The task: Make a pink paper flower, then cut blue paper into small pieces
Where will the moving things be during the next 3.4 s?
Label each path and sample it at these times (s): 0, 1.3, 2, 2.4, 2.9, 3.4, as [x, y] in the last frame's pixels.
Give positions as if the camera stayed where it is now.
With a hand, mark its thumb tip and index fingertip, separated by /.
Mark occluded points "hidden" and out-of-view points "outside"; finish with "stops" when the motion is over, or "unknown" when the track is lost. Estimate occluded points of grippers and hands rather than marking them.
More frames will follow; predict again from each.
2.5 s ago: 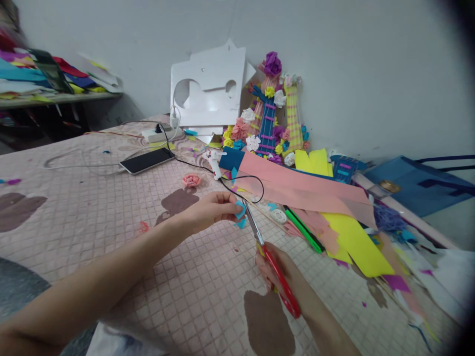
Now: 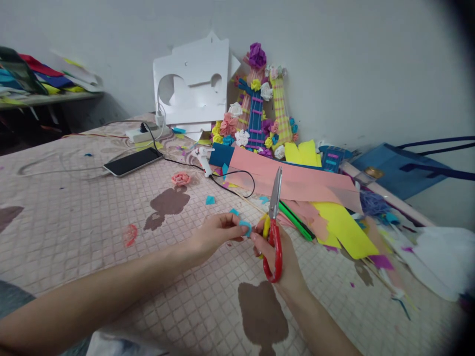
red-handled scissors: [273, 227] [262, 245] [263, 246] [263, 245] [270, 229] [273, 228]
small light blue paper piece: [246, 227] [232, 204] [233, 204] [233, 204] [243, 226] [247, 233]
left hand: [252, 230]/[243, 232] [237, 206]/[229, 208] [237, 206]/[229, 208] [238, 206]/[230, 208] [249, 229]/[239, 229] [246, 231]/[252, 218]
right hand: [251, 232]/[258, 233] [248, 246]/[258, 251] [249, 247]/[259, 253] [249, 249]/[259, 254] [253, 236]/[256, 234] [253, 239]/[256, 233]

